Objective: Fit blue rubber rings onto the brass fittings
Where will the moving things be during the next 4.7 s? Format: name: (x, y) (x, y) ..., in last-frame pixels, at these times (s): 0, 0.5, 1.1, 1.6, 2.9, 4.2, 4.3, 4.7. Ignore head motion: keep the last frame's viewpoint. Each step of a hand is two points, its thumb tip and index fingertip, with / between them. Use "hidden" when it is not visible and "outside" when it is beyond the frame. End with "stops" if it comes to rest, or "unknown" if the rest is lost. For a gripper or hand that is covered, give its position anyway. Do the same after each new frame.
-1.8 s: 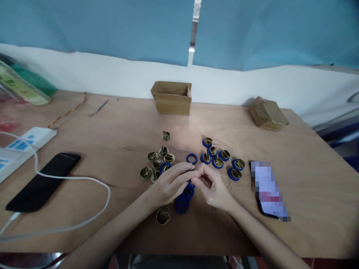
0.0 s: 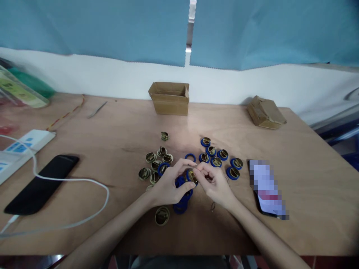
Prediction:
brass fitting with blue ring: (192, 176) (193, 173) (189, 172) (185, 167) (237, 149) (234, 152) stops
brass fitting: (168, 158) (168, 158) (168, 158) (168, 158) hidden (179, 160) (180, 162) (181, 157)
left hand: (194, 184)/(197, 165) (198, 185)/(194, 166) (196, 180)/(197, 162) (185, 170)/(189, 149) (182, 163)/(186, 162) (174, 156)/(179, 155) (176, 158)/(181, 157) (180, 153)/(178, 157)
right hand: (194, 169)/(198, 179) (197, 167)/(198, 167) (199, 168)/(199, 167) (194, 177)/(191, 170) (245, 146)/(245, 149) (194, 167)/(190, 167) (195, 166)/(192, 167) (202, 163)/(200, 164)

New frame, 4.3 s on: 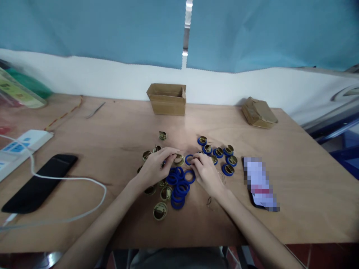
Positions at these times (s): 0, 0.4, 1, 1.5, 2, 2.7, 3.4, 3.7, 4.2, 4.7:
brass fitting: (178, 159) (178, 154) (185, 166) (190, 162) (190, 161) (190, 164) (188, 164) (190, 163) (189, 161) (185, 162)
left hand: (174, 155)/(179, 155) (177, 151)/(175, 155) (188, 165)/(186, 159) (187, 162)/(188, 156) (187, 163)/(189, 153) (187, 162)/(190, 157) (186, 160)/(189, 158) (189, 166)/(189, 157) (188, 165)/(186, 154) (190, 168)/(187, 158)
right hand: (192, 164)/(189, 165) (198, 160)/(197, 161) (194, 170)/(193, 159) (192, 170)/(194, 154) (192, 169)/(192, 152) (198, 163)/(192, 156) (196, 164)/(196, 155) (198, 162)/(196, 155) (196, 166)/(196, 156) (194, 170)/(189, 158)

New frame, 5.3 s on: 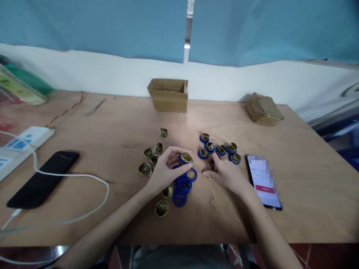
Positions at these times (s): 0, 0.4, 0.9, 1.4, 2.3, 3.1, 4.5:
brass fitting: (186, 157) (186, 157) (186, 157) (185, 156) (191, 165) (192, 174) (191, 166)
blue rubber ring: (186, 159) (186, 159) (186, 159) (185, 158) (189, 166) (190, 175) (190, 167)
left hand: (192, 166)/(185, 155) (190, 164)/(185, 156) (190, 163)/(186, 156) (190, 163)/(185, 156) (192, 172)/(191, 162) (189, 177)/(197, 168) (194, 176)/(191, 158)
right hand: (205, 172)/(209, 164) (206, 168)/(208, 169) (203, 177)/(206, 174) (203, 176)/(207, 177) (201, 168)/(203, 174) (195, 168)/(198, 172) (196, 161)/(198, 169)

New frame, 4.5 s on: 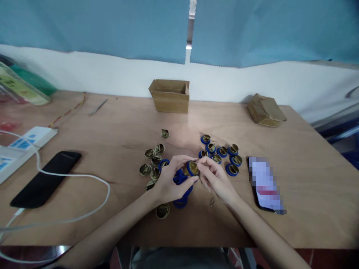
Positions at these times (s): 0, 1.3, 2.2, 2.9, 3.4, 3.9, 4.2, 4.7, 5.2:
brass fitting: (192, 168) (181, 151) (195, 143) stops
blue rubber ring: (191, 169) (182, 150) (195, 144) stops
brass fitting: (163, 210) (163, 210) (163, 211) (178, 178) (183, 168) (190, 170) (190, 175) stops
blue rubber ring: (192, 177) (192, 177) (192, 176) (200, 164) (190, 170) (189, 168) (190, 173) stops
left hand: (195, 178)/(192, 160) (183, 155)/(184, 147) (168, 211)/(171, 195) (183, 183)/(178, 173) (186, 174)/(187, 161) (186, 177)/(188, 158) (184, 173)/(189, 159) (185, 174)/(188, 163) (186, 173)/(188, 166)
right hand: (197, 163)/(198, 170) (203, 158)/(204, 166) (196, 180)/(192, 172) (199, 169)/(201, 160) (191, 178)/(191, 164) (189, 177)/(189, 163) (192, 180)/(192, 164) (196, 174)/(191, 168) (195, 172)/(190, 169)

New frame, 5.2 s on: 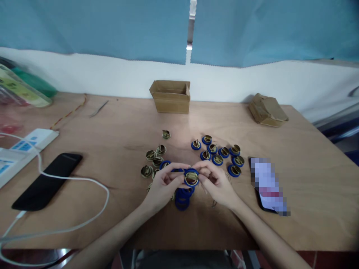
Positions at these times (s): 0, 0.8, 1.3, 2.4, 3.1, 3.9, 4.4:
brass fitting: (191, 178) (191, 171) (193, 170) (186, 169) (189, 175) stops
blue rubber ring: (191, 177) (191, 171) (192, 170) (185, 172) (189, 177) stops
left hand: (188, 175)/(189, 168) (189, 179)/(190, 164) (189, 173)/(192, 166) (189, 179)/(183, 174) (189, 180)/(186, 179) stops
right hand: (196, 174)/(192, 171) (196, 172)/(192, 167) (199, 170)/(195, 165) (215, 158)/(212, 162) (215, 172)/(215, 170) (212, 172)/(217, 171) (212, 172)/(214, 172)

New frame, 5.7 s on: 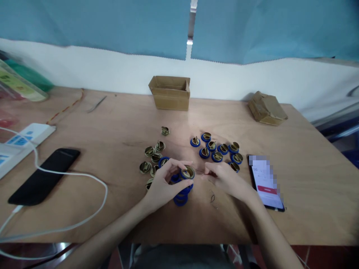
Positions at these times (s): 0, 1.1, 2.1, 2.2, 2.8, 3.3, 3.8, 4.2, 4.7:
brass fitting: (188, 173) (189, 175) (186, 174) (188, 177) (190, 178) (190, 179) (189, 180) (189, 180) hidden
blue rubber ring: (187, 174) (187, 176) (184, 175) (186, 177) (188, 180) (188, 180) (187, 181) (187, 181) hidden
left hand: (191, 181)/(183, 173) (191, 184)/(186, 176) (187, 181)/(184, 166) (187, 183)/(186, 170) (189, 184)/(190, 174) (188, 185)/(190, 175) (187, 183)/(190, 174) (186, 184)/(190, 175) (187, 187)/(191, 179)
right hand: (205, 174)/(208, 179) (209, 175)/(204, 180) (198, 175)/(198, 181) (198, 177)/(197, 182) (194, 179)/(197, 180) (191, 184)/(198, 183) (190, 184)/(196, 184) stops

